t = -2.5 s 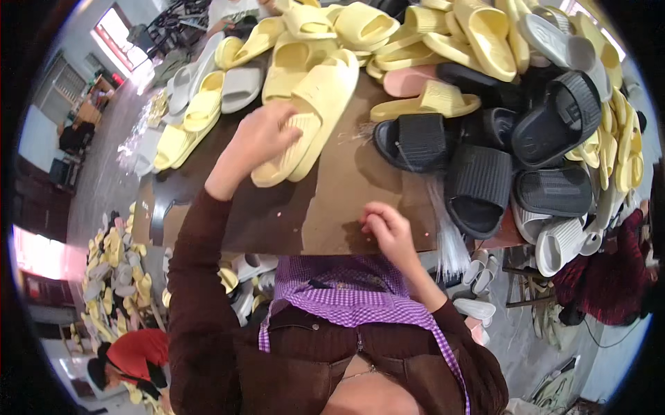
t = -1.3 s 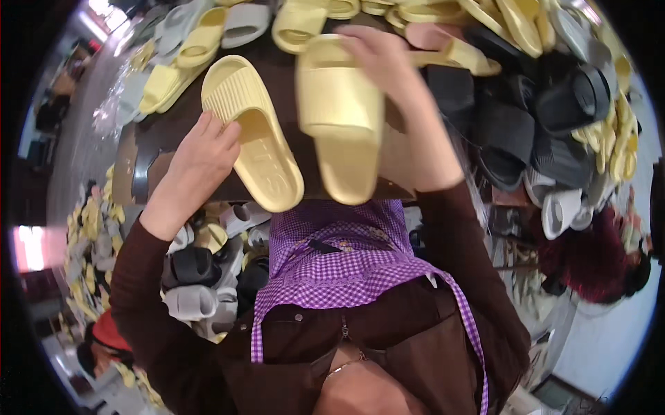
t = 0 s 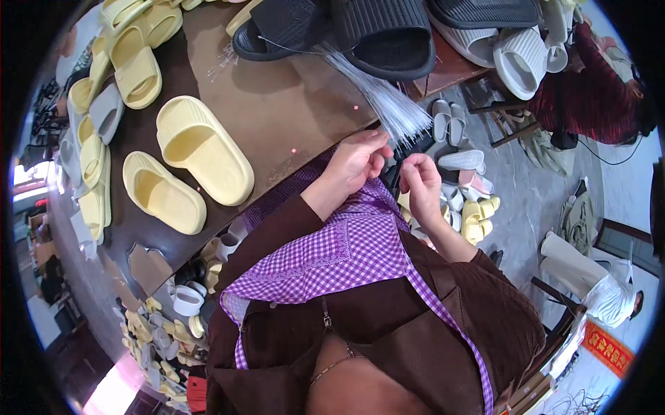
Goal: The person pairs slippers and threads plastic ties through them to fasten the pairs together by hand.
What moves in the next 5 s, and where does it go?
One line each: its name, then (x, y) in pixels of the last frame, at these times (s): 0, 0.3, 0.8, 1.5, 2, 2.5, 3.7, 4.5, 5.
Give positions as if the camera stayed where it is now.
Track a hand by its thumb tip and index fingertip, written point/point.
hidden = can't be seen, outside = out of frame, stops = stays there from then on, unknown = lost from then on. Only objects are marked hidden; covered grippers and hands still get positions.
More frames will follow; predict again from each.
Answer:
clear plastic tie: hidden (391, 138) (322, 115) hidden hidden (192, 181) (199, 183) (184, 142) (172, 150)
left hand: (383, 135)/(389, 138) (386, 130)/(390, 136) (320, 127)/(322, 133) (167, 236)/(175, 245) (202, 213)/(207, 221) (185, 192)/(186, 179) (213, 209)/(213, 222) (190, 171)/(193, 183) (176, 169)/(173, 178)
right hand: (408, 162)/(406, 162) (402, 145)/(402, 135) (336, 111)/(328, 96) (334, 66)/(329, 59) (263, 119)/(239, 111) (223, 193)/(210, 188) (198, 150)/(213, 141) (170, 93)/(175, 88) (159, 125)/(166, 119)

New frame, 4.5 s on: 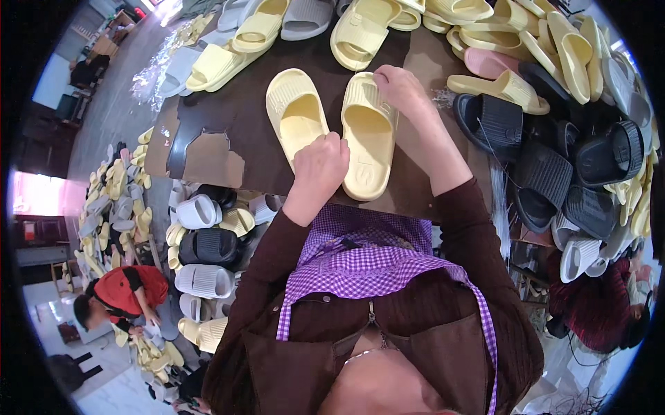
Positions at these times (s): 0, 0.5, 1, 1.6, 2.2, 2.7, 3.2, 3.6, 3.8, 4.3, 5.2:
yellow slipper: (297, 117) (298, 123) (304, 128) (314, 140) (314, 139) (326, 146) (339, 154) stops
yellow slipper: (368, 136) (368, 137) (363, 140) (380, 158) stops
clear plastic tie: (353, 116) (334, 109) (332, 84) (320, 77) (320, 63) (353, 67) (370, 75) (374, 76) (375, 78) (376, 82) (377, 88)
left hand: (343, 142)/(334, 151) (327, 126)/(315, 128) (329, 102)/(318, 112) (340, 126)/(329, 125) (348, 123)/(335, 124) (344, 69)/(345, 59) (365, 72)/(368, 68) (368, 75)/(368, 73) (370, 76)/(368, 72) (371, 78)/(369, 75) (372, 85)/(373, 84)
right hand: (376, 73)/(378, 73) (341, 82)/(345, 82) (341, 78)/(340, 71) (320, 80)/(319, 78) (322, 72)/(321, 71) (357, 74)/(352, 70) (372, 84)/(368, 79) (382, 84)/(378, 83) (382, 85)/(381, 85) stops

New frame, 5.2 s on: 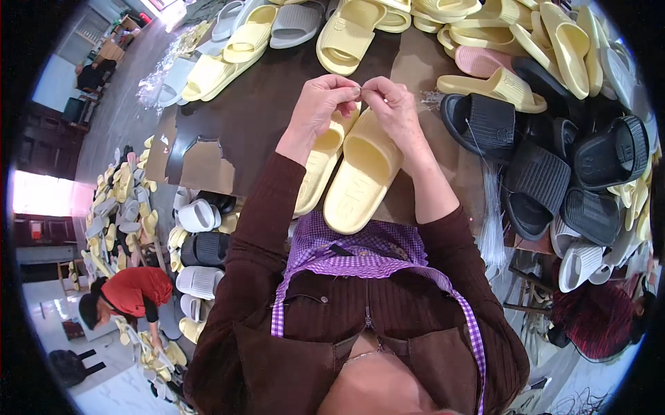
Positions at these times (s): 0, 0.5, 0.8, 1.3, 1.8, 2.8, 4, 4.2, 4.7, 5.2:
yellow slipper: (323, 161) (315, 146) (320, 149) (321, 114) (373, 56) hidden hidden hidden hidden hidden
yellow slipper: (364, 171) (364, 171) (372, 164) (386, 122) (452, 73) hidden hidden hidden hidden hidden
yellow slipper: (357, 15) (357, 15) (357, 15) (357, 15) (357, 15) (357, 15) (336, 96) (341, 115) (321, 145) (238, 123)
yellow slipper: (346, 39) (346, 39) (346, 39) (346, 39) (346, 39) (346, 39) (342, 140) (355, 155) (370, 172) (391, 178)
left hand: (356, 89)/(356, 88) (304, 116)/(296, 98) (292, 194)/(278, 166) (306, 168)/(307, 150) (347, 168)/(348, 157) (339, 156)/(341, 149) (342, 186)/(340, 166) (298, 166)/(301, 150) (273, 135)/(284, 134) (188, 133)/(195, 126)
right hand: (367, 89)/(365, 89) (406, 79)/(405, 70) (389, 212)/(386, 191) (391, 171)/(383, 162) (445, 114)/(441, 91) (525, 203)/(511, 184) (361, 173)/(366, 140) (380, 181)/(385, 148) (412, 180)/(415, 157) (447, 176)/(450, 158)

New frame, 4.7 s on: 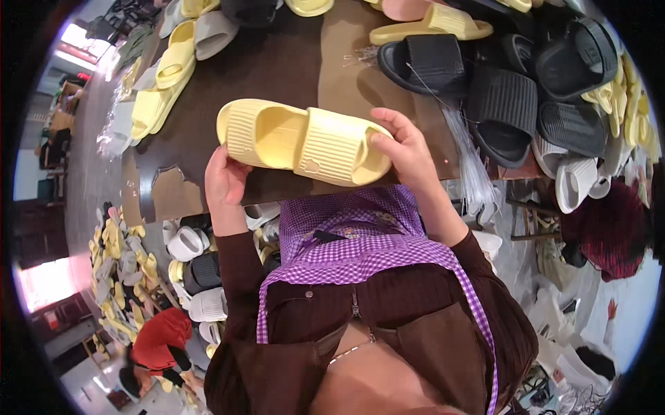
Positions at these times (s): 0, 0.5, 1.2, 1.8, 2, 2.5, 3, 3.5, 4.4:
yellow slipper: (272, 135) (191, 143) (261, 124) stops
yellow slipper: (327, 145) (349, 144) (318, 133) stops
clear plastic tie: hidden hidden hidden hidden hidden (445, 187) (435, 175) (395, 172) (309, 146)
left hand: (224, 142)/(235, 137) (147, 170)/(152, 161) (256, 109)/(250, 94) (409, 194)/(412, 185) (414, 195)/(418, 187) (429, 194)/(430, 187) (435, 185)/(431, 190) (380, 190)/(376, 195) (299, 144)/(329, 138)
right hand: (370, 141)/(367, 116) (406, 126)/(403, 107) (356, 185)/(354, 182) (461, 196)/(451, 192) (461, 197)/(454, 193) (454, 200)/(448, 198) (432, 197)/(424, 196) (458, 199)/(472, 183) (315, 135)/(310, 143)

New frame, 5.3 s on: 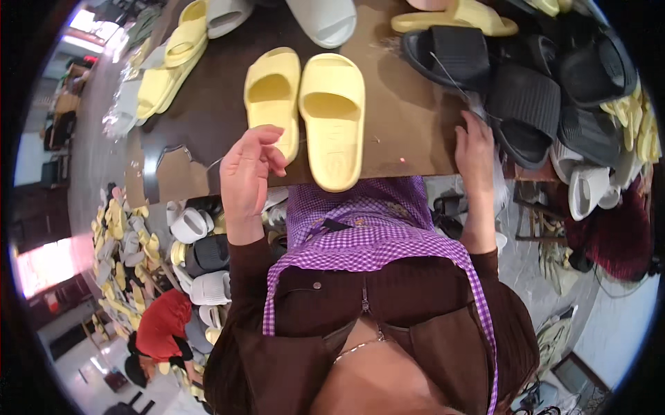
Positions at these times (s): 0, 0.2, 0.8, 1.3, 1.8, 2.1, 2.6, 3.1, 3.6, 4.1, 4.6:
clear plastic tie: (231, 156) (243, 161) (302, 176) (279, 168) (287, 172) (293, 178) (300, 174) (309, 119) (317, 97) (304, 86) (260, 58)
left hand: (252, 137)/(277, 134) (261, 154)/(287, 157) (291, 187)/(298, 188) (255, 202)/(250, 201) (312, 190)/(309, 192) (311, 201)/(309, 199) (325, 207)/(323, 199) (306, 128)/(300, 137) (308, 114)/(304, 122) (305, 109)/(296, 107) (310, 112)/(297, 105)
right hand: (463, 129)/(467, 113) (459, 130)/(460, 113) (336, 163)/(314, 151) (357, 154)/(344, 143) (333, 163)/(325, 152) (338, 180)/(334, 175) (350, 180)/(346, 176) (332, 122)/(328, 115) (356, 54)/(367, 56) (332, 42)/(335, 38) (267, 55)/(268, 55)

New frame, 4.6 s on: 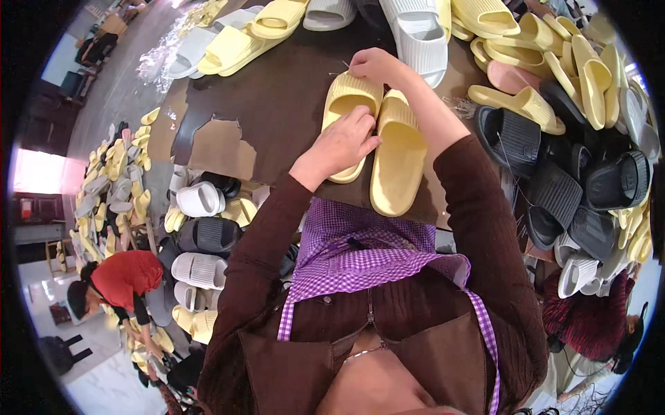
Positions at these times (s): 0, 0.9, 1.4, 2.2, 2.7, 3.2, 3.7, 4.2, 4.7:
yellow slipper: (349, 122) (369, 155) (369, 155) (369, 155) (369, 155) (365, 154) (392, 155) (420, 142) hidden
yellow slipper: (399, 153) (399, 153) (399, 153) (399, 153) (399, 153) (408, 168) (428, 159) (416, 132) hidden
clear plastic tie: (348, 71) (377, 71) (394, 84) (399, 89) (400, 92) hidden hidden hidden hidden
left hand: (378, 141)/(368, 130) (360, 128)/(356, 114) (391, 82)/(395, 80) (392, 84)/(395, 87) (395, 90)/(395, 91) (343, 98)/(335, 89) (370, 188)/(372, 159) (393, 169)/(393, 152) (380, 168)/(384, 163)
right hand: (351, 69)/(351, 70) (380, 79)/(379, 79) (393, 94)/(391, 91) (408, 97)/(406, 92) (411, 99)/(409, 96) (443, 120)/(447, 109) (441, 209)/(445, 187) (437, 188)/(436, 171) unknown

